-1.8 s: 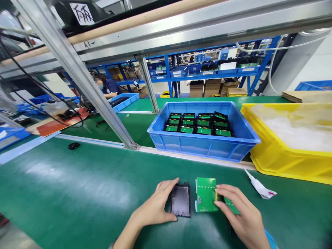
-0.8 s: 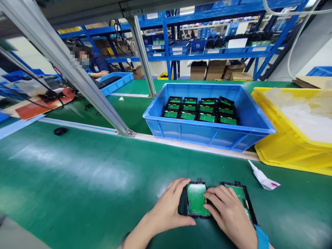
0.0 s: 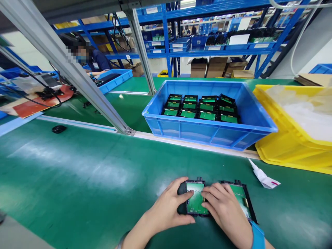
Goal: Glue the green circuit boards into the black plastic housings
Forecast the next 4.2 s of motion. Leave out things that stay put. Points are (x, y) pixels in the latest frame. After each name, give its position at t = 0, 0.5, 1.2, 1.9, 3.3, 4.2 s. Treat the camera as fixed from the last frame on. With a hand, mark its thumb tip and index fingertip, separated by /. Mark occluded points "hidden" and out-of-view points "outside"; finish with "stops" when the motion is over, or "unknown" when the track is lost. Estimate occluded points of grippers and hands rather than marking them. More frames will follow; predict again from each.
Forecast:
white glue tube: (264, 176) (264, 176) (264, 176) (260, 174) (225, 203) (222, 211)
left hand: (194, 227)/(194, 194) (189, 221)/(193, 194) (191, 219)/(192, 195) (195, 212)/(203, 188) (235, 220)/(234, 216) (234, 222)/(220, 218)
right hand: (204, 195)/(199, 197) (200, 192)/(197, 195) (198, 196)/(202, 202) (271, 176)/(269, 172) (233, 223)/(233, 225) (237, 228)/(222, 208)

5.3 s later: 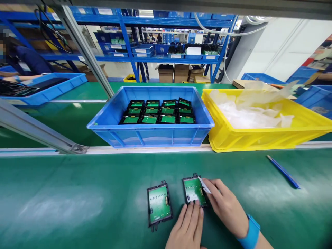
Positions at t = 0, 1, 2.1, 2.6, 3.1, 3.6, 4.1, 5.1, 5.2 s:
left hand: (212, 245)/(204, 210) (213, 240)/(205, 213) (215, 230)/(212, 210) (214, 231)/(214, 211) (213, 232)/(214, 212) stops
right hand: (209, 191)/(201, 180) (212, 194)/(204, 184) stops

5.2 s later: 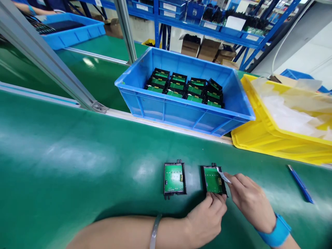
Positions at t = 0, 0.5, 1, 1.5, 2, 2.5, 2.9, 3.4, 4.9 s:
white glue tube: (224, 177) (246, 173) (223, 182) (219, 184) (219, 183) (219, 182) (219, 182) (219, 180) (215, 172)
left hand: (222, 214)/(226, 199) (221, 212)/(221, 196) (223, 220)/(227, 205) (221, 221)/(226, 207) (220, 220)/(225, 207) (221, 221)/(225, 207) (221, 220)/(224, 208) (221, 219)/(225, 206) (166, 200)/(175, 160)
right hand: (228, 182)/(222, 175) (246, 175)/(240, 169) (223, 180)/(219, 182) (220, 181)/(215, 185) (219, 180)/(215, 187) (219, 178)/(215, 185) (219, 178)/(214, 184) (219, 177)/(217, 184) (215, 173)/(211, 176)

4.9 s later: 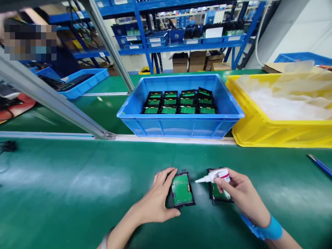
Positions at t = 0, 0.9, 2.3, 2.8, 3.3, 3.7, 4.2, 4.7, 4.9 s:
white glue tube: (215, 176) (185, 183) (184, 183) (185, 182) (186, 179) (180, 192) stops
left hand: (176, 213)/(178, 171) (184, 217)/(176, 175) (185, 217)/(177, 176) (185, 217)/(176, 176) (180, 214)/(175, 171) (178, 211)/(175, 172) (177, 210)/(175, 172) unknown
right hand: (214, 178)/(213, 181) (190, 186)/(183, 184) (189, 186)/(183, 185) (186, 182)/(185, 184) (183, 180)/(187, 184) (179, 194)/(184, 198) (179, 194)/(183, 198) (179, 191)/(182, 197) (177, 190)/(178, 196)

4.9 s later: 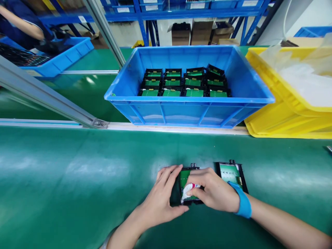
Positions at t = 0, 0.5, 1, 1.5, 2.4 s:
white glue tube: (189, 191) (189, 190) (187, 195) (197, 179) (266, 153)
left hand: (186, 206)/(183, 167) (186, 206)/(182, 167) (186, 206)/(183, 167) (184, 206)/(182, 167) (175, 198)/(175, 162)
right hand: (186, 189)/(187, 196) (186, 188)/(188, 195) (188, 190)/(187, 199) (195, 183)/(200, 182) (273, 155)/(267, 154)

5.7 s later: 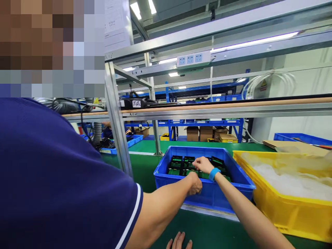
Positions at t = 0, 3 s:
left hand: (201, 179)/(199, 174) outside
right hand: (191, 160)/(192, 160) outside

